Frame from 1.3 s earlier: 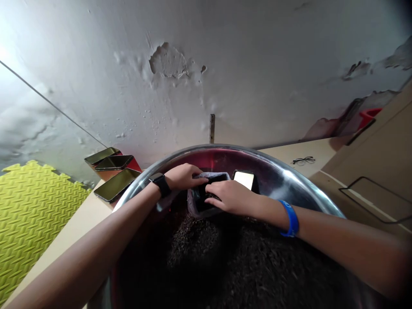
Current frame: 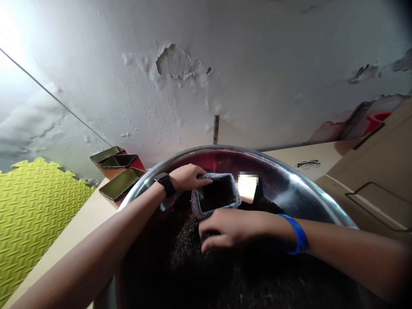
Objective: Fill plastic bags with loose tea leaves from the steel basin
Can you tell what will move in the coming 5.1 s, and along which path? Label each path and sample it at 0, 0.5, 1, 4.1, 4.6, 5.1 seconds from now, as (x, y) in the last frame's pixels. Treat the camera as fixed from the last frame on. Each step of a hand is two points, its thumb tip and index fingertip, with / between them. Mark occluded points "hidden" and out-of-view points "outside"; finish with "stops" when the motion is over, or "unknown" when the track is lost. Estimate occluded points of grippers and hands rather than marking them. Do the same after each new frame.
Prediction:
handful of dark loose tea leaves: (207, 236) (216, 263) (224, 290) (192, 189) hidden hidden
right hand: (205, 252)/(206, 244) (204, 229)/(201, 225) outside/(230, 305) (201, 192)/(193, 195) (205, 291)/(194, 277) unknown

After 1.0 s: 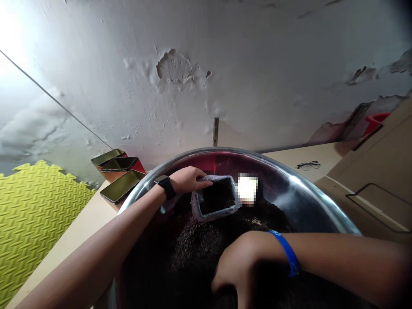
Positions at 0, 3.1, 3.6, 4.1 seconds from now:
handful of dark loose tea leaves: (225, 294) (192, 191) hidden hidden
right hand: outside/(230, 308) (201, 195)/(193, 198) (205, 294)/(195, 280) unknown

